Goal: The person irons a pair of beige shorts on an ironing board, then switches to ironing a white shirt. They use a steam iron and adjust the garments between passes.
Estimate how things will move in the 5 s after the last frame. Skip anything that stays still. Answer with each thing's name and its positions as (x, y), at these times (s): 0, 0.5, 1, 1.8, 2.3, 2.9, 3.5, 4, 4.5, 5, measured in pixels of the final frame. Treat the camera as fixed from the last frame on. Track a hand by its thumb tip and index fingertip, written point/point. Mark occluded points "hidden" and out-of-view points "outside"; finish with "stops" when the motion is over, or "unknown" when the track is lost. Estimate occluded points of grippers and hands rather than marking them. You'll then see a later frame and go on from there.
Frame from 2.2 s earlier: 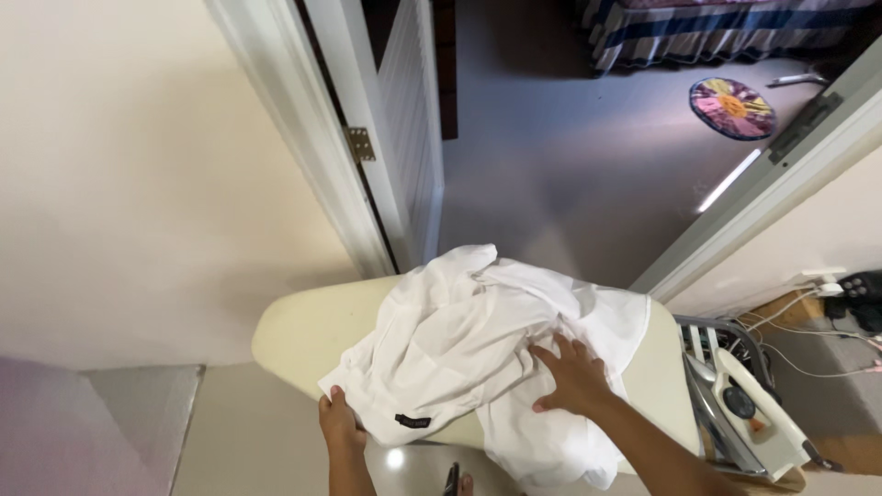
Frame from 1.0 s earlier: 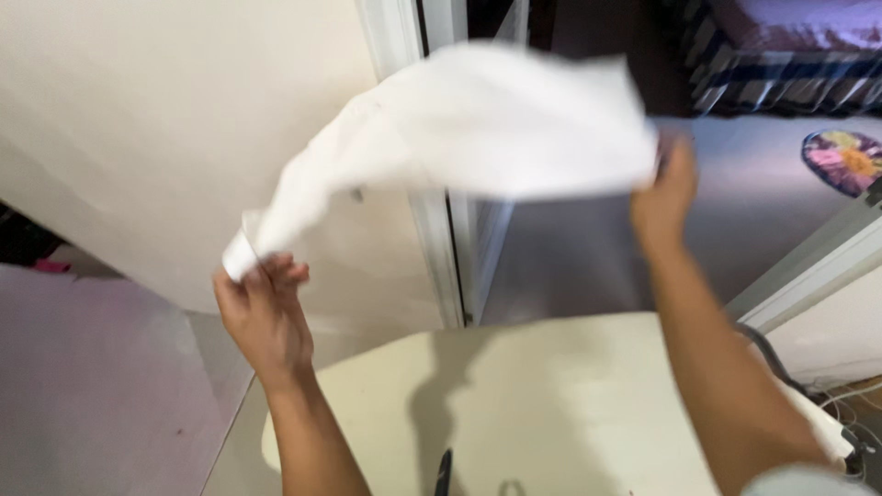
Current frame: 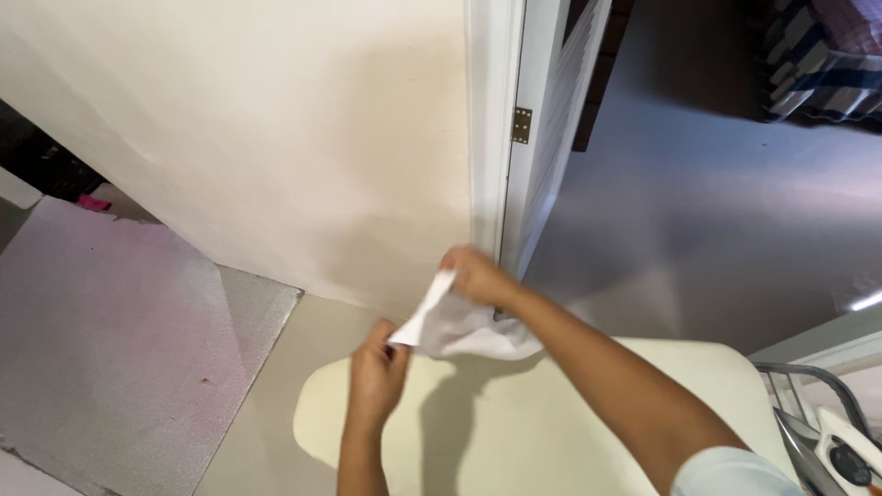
white shirt: (462, 325) (463, 295) (556, 265) (512, 384) (515, 370) (505, 411) (518, 387) (543, 396) (542, 391) (544, 381)
left hand: (403, 339)/(399, 345) (294, 284)/(286, 287) (327, 322)/(319, 327) (322, 412)/(323, 405) (276, 381)/(288, 380) (327, 419)/(325, 411) (555, 448)/(540, 400) (503, 375)/(482, 348) (461, 327)/(445, 320) (565, 434)/(548, 386)
right hand: (440, 293)/(436, 281) (615, 233)/(616, 228) (788, 288)/(778, 274) (715, 372)/(741, 371) (760, 368)/(787, 367) (730, 461)/(745, 455) (618, 418)/(644, 378) (591, 385)/(609, 351) (643, 368)/(672, 348) (588, 373)/(605, 346)

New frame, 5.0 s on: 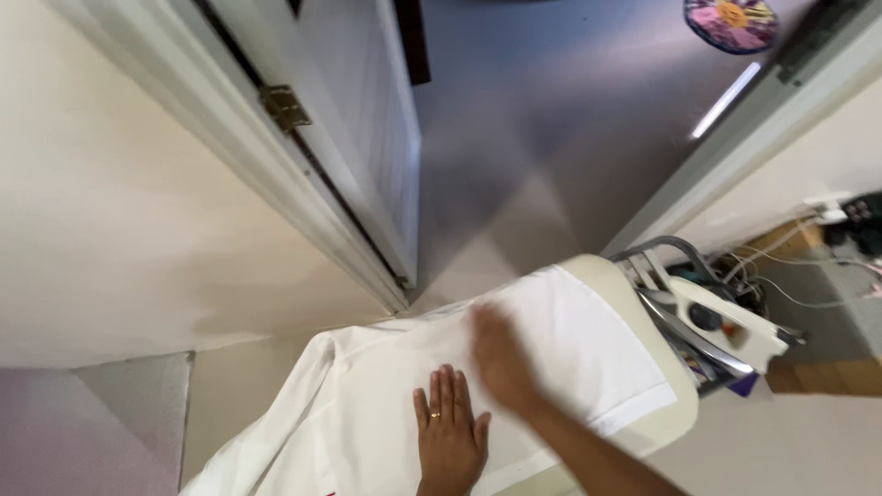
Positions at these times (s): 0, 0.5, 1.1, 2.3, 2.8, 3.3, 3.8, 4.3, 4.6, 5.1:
white shirt: (427, 393) (427, 393) (427, 393) (404, 416) (401, 410) (408, 410) (406, 422) stops
cream steam iron: (717, 328) (686, 311) (566, 317) (516, 339) (461, 345) (385, 364) (553, 300) (465, 369) (393, 386) (378, 421)
left hand: (482, 414)/(452, 375) (482, 411)/(452, 373) (446, 416)/(412, 388) (367, 338)/(341, 336) (354, 346)/(346, 348) (346, 349)/(336, 347) (455, 401)/(424, 368) (438, 444)/(394, 424) (441, 450)/(395, 430) (443, 449)/(394, 431)
right hand: (486, 342)/(493, 308) (668, 323)/(684, 290) (552, 302)/(578, 290) (508, 322)/(514, 296) (461, 332)/(469, 306) (399, 351)/(406, 329) (542, 272)/(565, 267) (463, 350)/(469, 323) (391, 360)/(407, 335) (381, 373)/(395, 348)

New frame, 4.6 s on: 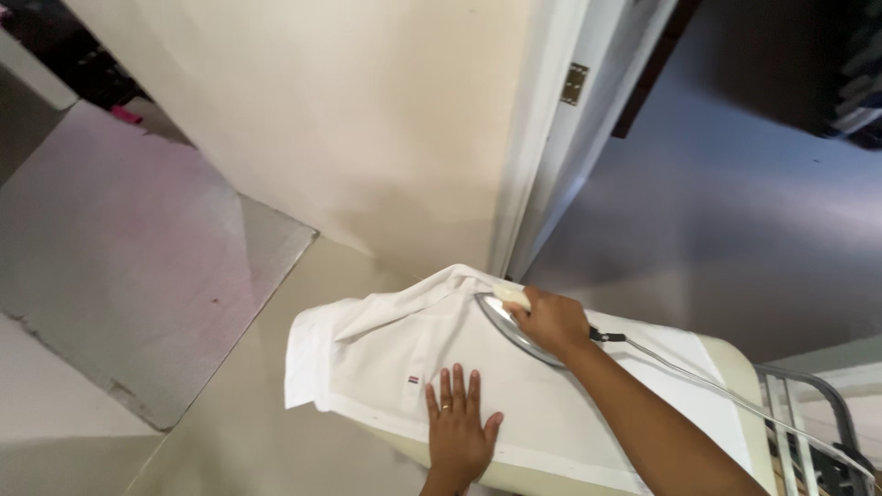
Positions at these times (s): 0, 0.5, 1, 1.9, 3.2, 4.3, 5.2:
cream steam iron: (524, 324) (503, 339) (624, 362) (727, 446) (674, 436) (506, 393) (485, 374)
left hand: (497, 413)/(471, 372) (499, 414)/(470, 373) (496, 408)/(467, 368) (525, 408)/(504, 366) (459, 420)/(437, 382) (356, 382)/(302, 373) (394, 322)/(373, 305)
right hand: (504, 315)/(523, 307) (490, 320)/(508, 310) (615, 335)/(639, 329) (711, 430)/(727, 414) (665, 425)/(688, 412) (483, 376)/(514, 368) (466, 367)/(495, 356)

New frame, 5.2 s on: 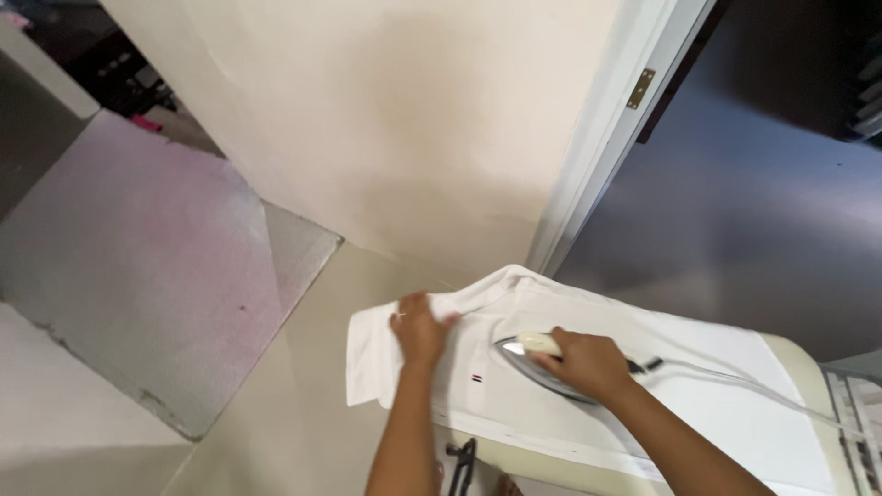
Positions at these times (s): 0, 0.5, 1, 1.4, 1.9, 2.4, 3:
white shirt: (544, 386) (563, 386) (567, 388) (559, 373) (565, 375) (558, 371) (562, 368)
cream steam iron: (549, 364) (526, 357) (492, 349) (493, 342) (517, 363) (446, 354) (449, 356)
left hand: (448, 317)/(427, 300) (430, 284)/(424, 285) (385, 339)/(356, 344) (401, 350)/(369, 356) (383, 359)/(384, 354) stops
right hand: (532, 357)/(556, 347) (511, 351)/(535, 343) (473, 338)/(500, 331) (470, 324)/(501, 325) (494, 349)/(522, 341) (426, 357)/(453, 342) (425, 354)/(453, 338)

